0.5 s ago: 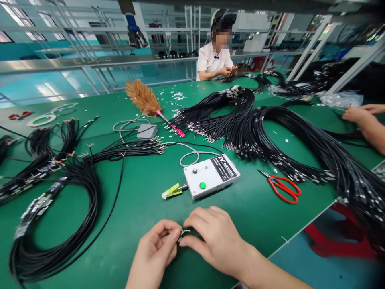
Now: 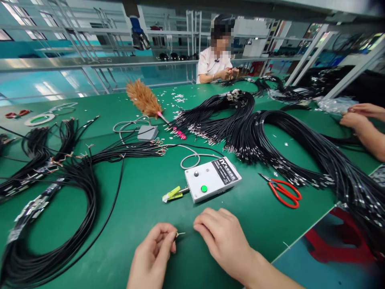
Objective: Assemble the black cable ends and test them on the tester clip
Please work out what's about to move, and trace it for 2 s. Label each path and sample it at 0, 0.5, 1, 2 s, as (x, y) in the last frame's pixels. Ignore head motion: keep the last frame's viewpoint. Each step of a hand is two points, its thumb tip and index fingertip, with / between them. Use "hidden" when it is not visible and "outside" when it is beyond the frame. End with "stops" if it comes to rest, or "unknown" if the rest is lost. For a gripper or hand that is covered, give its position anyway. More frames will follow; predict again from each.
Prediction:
black cable with stripped end: (178, 234) (166, 218) (155, 204) (158, 200)
right hand: (194, 227)/(192, 230) (178, 209)/(182, 211) (176, 193)/(176, 196) (174, 200)/(175, 196)

